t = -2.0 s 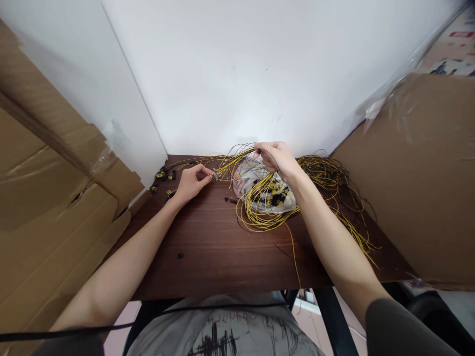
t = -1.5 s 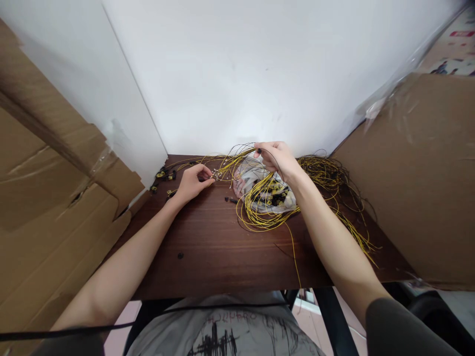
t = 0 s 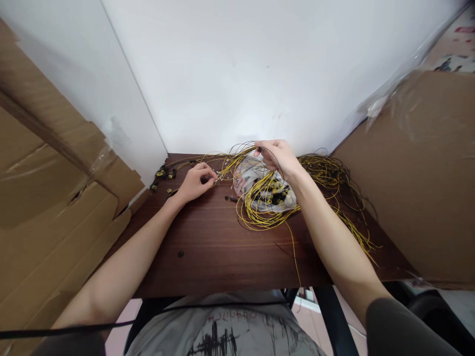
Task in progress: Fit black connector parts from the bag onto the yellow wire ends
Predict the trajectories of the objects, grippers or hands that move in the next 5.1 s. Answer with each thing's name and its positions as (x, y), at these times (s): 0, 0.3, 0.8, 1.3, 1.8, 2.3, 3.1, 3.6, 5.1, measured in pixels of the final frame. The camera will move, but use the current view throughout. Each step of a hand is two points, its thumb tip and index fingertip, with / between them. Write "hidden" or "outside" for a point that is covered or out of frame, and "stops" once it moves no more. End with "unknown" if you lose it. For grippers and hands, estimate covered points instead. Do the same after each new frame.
left hand: (215, 179)/(218, 180) (215, 180)/(218, 178) (213, 179)/(216, 178) (217, 177)/(217, 177) (218, 176)/(218, 175) (220, 177)/(221, 175) (215, 179)/(216, 179) (216, 173)/(220, 170) (217, 170)/(218, 168)
right hand: (254, 143)/(258, 154) (255, 142)/(258, 154) (254, 142)/(256, 154) (249, 143)/(252, 156) (246, 145)/(249, 158) (249, 160)/(255, 170) (248, 160)/(254, 170) (247, 150)/(252, 164) (250, 142)/(253, 160)

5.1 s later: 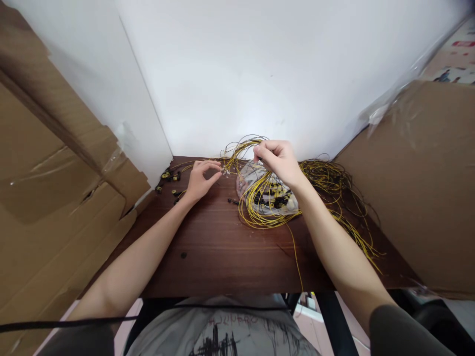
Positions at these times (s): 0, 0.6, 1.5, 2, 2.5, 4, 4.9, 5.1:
left hand: (221, 173)/(222, 171) (221, 174)/(220, 174) (221, 175)/(222, 175) (223, 176)/(221, 169) (227, 183)/(222, 177) (221, 177)/(219, 162) (224, 181)/(225, 181) (225, 181)/(226, 181)
right hand: (254, 147)/(257, 164) (247, 157)/(254, 171) (256, 146)/(258, 161) (253, 147)/(257, 162) (249, 149)/(254, 166) stops

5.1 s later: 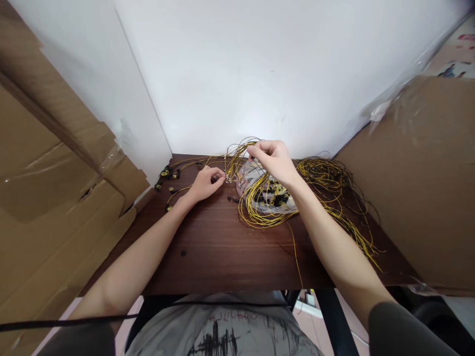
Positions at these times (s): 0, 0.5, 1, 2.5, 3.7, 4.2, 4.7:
right hand: (247, 148)/(254, 164) (247, 147)/(254, 163) (260, 142)/(260, 155) (255, 139)/(253, 153) (240, 156)/(237, 168) (238, 157)/(237, 171) (238, 156)/(237, 173)

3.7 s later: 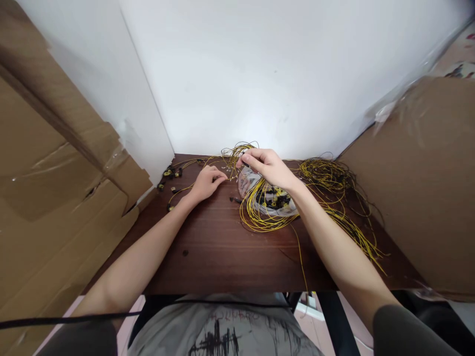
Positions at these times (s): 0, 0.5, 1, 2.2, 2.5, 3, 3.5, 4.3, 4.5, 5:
left hand: (225, 178)/(227, 180) (225, 177)/(227, 174) (235, 180)/(225, 176) (237, 177)/(235, 177) (237, 179)/(235, 179) (231, 177)/(236, 176) (231, 176)/(235, 174) (232, 172)/(233, 173) (233, 172)/(232, 175) (234, 171)/(234, 172)

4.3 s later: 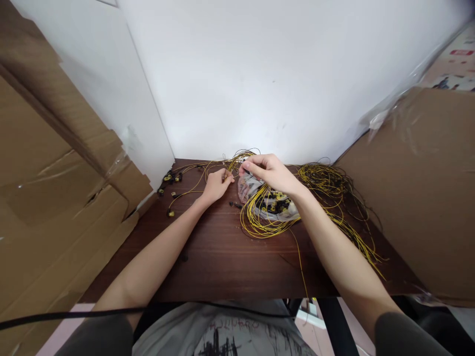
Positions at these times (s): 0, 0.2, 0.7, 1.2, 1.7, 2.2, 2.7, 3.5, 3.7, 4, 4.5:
left hand: (232, 177)/(233, 178) (233, 178)/(231, 180) (234, 177)/(234, 177) (235, 181)/(236, 180) (236, 185)/(235, 178) (236, 182)/(235, 181) (235, 180)/(231, 182) (235, 178)/(233, 180) (236, 177)/(232, 178) (237, 182)/(237, 182) (239, 188)/(239, 185)

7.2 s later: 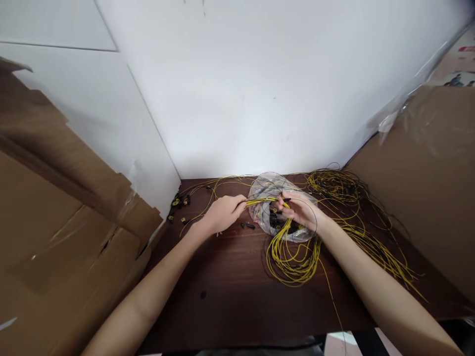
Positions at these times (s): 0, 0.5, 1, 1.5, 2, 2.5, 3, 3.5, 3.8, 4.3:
bundle of yellow and black wires: (284, 229) (283, 224) (285, 226) (287, 232) (287, 240) (289, 240) (294, 235) (295, 232) (296, 231) (297, 236)
left hand: (245, 204)/(247, 208) (245, 206)/(245, 205) (243, 217)/(245, 214) (252, 213)/(255, 214) (230, 219)/(235, 219) (228, 215)/(230, 213) (229, 213)/(225, 209) (218, 199)/(220, 216) (217, 194)/(226, 215) (287, 215)/(278, 205)
right hand: (281, 195)/(281, 203) (276, 195)/(274, 207) (283, 203)/(282, 218) (278, 204)/(276, 220) (276, 211)/(274, 223) (279, 209)/(278, 221) (293, 196)/(294, 206) (297, 194)/(297, 204) (300, 197)/(300, 207) (295, 201)/(292, 214)

